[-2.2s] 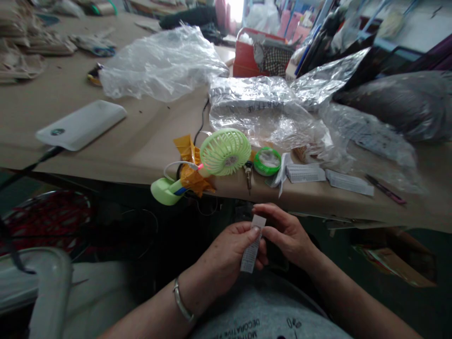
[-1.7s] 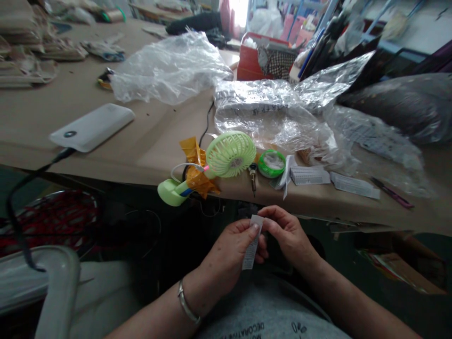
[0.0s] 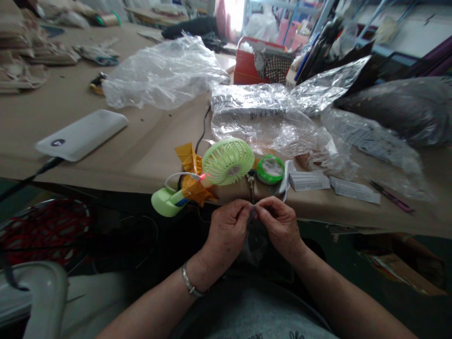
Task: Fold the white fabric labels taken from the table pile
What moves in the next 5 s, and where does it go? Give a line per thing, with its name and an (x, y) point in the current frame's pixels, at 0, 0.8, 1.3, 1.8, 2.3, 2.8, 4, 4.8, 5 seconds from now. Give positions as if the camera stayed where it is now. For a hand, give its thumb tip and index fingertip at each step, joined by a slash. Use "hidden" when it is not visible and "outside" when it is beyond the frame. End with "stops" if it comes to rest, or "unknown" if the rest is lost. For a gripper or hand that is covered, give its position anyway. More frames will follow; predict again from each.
white fabric label: hidden hidden hidden hidden (286, 190) (288, 192) (288, 229) (276, 242) (277, 252)
white fabric label: hidden hidden hidden hidden hidden hidden hidden (313, 198) (287, 237)
left hand: (250, 209)/(256, 216) (245, 219)/(250, 229) (247, 230)/(251, 227) (256, 235)/(260, 235) (258, 236)/(263, 238) (272, 230)/(277, 233) (295, 219)/(297, 223) (282, 227)/(286, 230) (291, 230)/(294, 233)
right hand: (257, 209)/(256, 212) (266, 233)/(264, 241) (279, 178)/(276, 174) (282, 206)/(284, 193) (288, 199)/(285, 202) (291, 203)/(288, 206) (294, 246)/(288, 247) (313, 214)/(306, 211) (295, 249)/(288, 251)

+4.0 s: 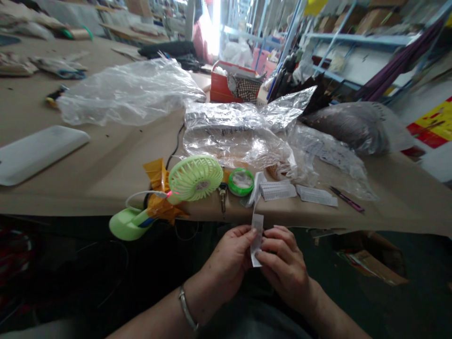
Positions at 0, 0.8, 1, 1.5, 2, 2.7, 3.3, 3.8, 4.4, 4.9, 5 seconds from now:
white fabric label: (257, 240) (248, 255) (247, 265) (246, 259) (243, 260) (236, 252) (235, 261) (234, 283) (236, 296) (227, 280) (226, 283)
white fabric label: hidden (280, 208) (256, 248) hidden hidden hidden hidden hidden hidden hidden hidden
left hand: (262, 229)/(266, 234) (254, 239)/(258, 242) (260, 241)/(264, 244) (254, 241)/(257, 244) (248, 241)/(251, 247) (244, 247)/(242, 252) (244, 243)/(244, 249) (247, 261)/(252, 274) (251, 277)/(254, 289) (242, 263)/(244, 274) (241, 264)/(244, 274)
right hand: (264, 257)/(257, 259) (281, 222)/(275, 221) (264, 261)/(257, 263) (277, 248)/(274, 230) (312, 217)/(307, 212) (240, 282)/(233, 289) (249, 269)/(243, 261) (241, 249)/(244, 254) (252, 285)/(238, 274) (239, 262)/(231, 241) (238, 261)/(229, 241)

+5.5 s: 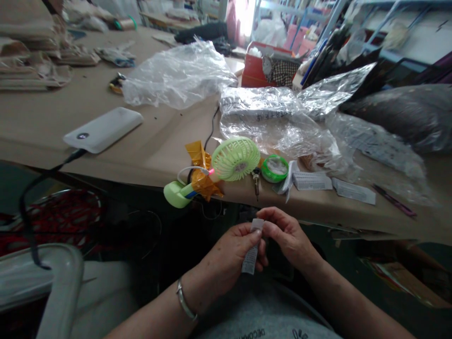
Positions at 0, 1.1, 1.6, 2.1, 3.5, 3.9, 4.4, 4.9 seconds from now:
white fabric label: (251, 248) (252, 237) (251, 245) (253, 221) (256, 206) (257, 207) (252, 223) hidden
left hand: (264, 231)/(267, 243) (256, 221)/(261, 222) (261, 228)/(265, 236) (264, 225)/(266, 232) (253, 204)/(260, 210) (254, 206)/(260, 212) (254, 224)/(256, 217) (265, 225)/(271, 228)
right hand: (263, 225)/(259, 218) (249, 267)/(265, 219) (264, 225)/(259, 222) (257, 216)/(260, 221) (261, 204)/(260, 206) (261, 205)/(261, 207) (292, 208)/(297, 204) (293, 207)/(292, 209)

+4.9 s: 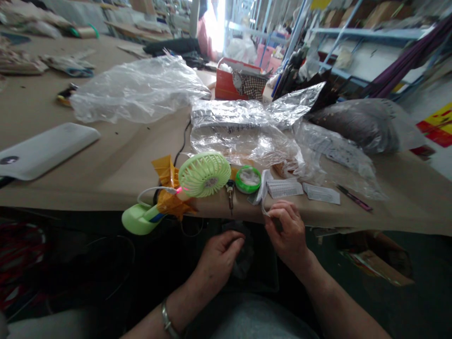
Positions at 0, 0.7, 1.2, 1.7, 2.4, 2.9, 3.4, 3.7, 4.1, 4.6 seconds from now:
white fabric label: (264, 202) (243, 252) (247, 256) (249, 260) (247, 267) (249, 262) (240, 259) (239, 262) (248, 283) (250, 291)
white fabric label: hidden hidden (272, 222) (249, 262) hidden hidden hidden hidden hidden hidden
white fabric label: hidden hidden hidden hidden hidden (290, 228) (240, 262) hidden hidden hidden
left hand: (244, 241)/(250, 242) (253, 234)/(256, 234) (255, 238)/(260, 238) (258, 241)/(260, 244) (255, 244)/(259, 250) (256, 242)/(263, 246) (248, 238)/(251, 242) (252, 243)/(254, 246) (265, 263)/(267, 277) (268, 268)/(270, 280)
right hand: (268, 218)/(267, 221) (278, 213)/(279, 194) (280, 236)/(274, 236) (257, 273)/(253, 282) (310, 215)/(314, 199) (296, 240)/(291, 237) (250, 269)/(241, 273) (253, 270)/(244, 265) (268, 277)/(245, 253) (266, 281)/(248, 264)

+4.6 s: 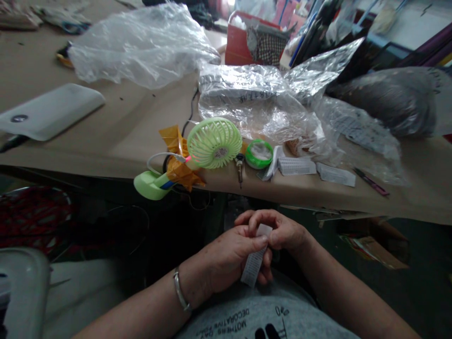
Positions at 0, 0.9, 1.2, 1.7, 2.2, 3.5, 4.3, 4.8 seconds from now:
white fabric label: (256, 255) (246, 245) (240, 237) (240, 198) (241, 196) (243, 202) hidden hidden
white fabric label: hidden hidden hidden hidden hidden hidden (271, 193) (253, 222)
left hand: (274, 237)/(275, 248) (260, 225)/(262, 235) (255, 220)/(257, 233) (239, 200)/(245, 203) (237, 195)/(244, 199) (241, 204)/(246, 203) (265, 199)/(270, 207) (264, 206)/(266, 209)
right hand: (272, 248)/(254, 233) (257, 219)/(256, 221) (249, 213)/(252, 218) (244, 197)/(245, 202) (245, 194)/(245, 198) (270, 200)/(269, 202) (275, 208)/(268, 207) (284, 191)/(287, 173)

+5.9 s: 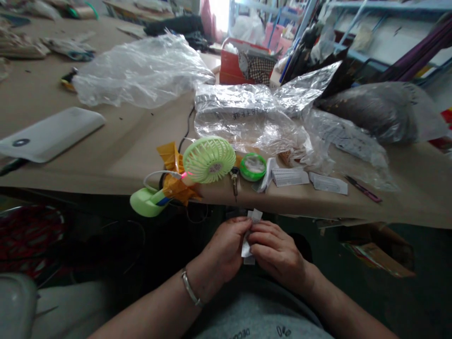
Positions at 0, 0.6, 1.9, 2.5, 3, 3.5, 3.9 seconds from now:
white fabric label: (251, 237) (246, 242) (240, 241) (241, 244) (242, 255) stops
left hand: (258, 223)/(256, 224) (256, 225)/(260, 226) (250, 226)/(249, 227) (251, 225)/(256, 228) (255, 236)/(258, 244) stops
right hand: (258, 254)/(251, 257) (278, 237)/(271, 225) (249, 253)/(242, 257) (261, 235)/(258, 226) (248, 227)/(249, 231) (251, 234)/(243, 218) (250, 233)/(244, 215)

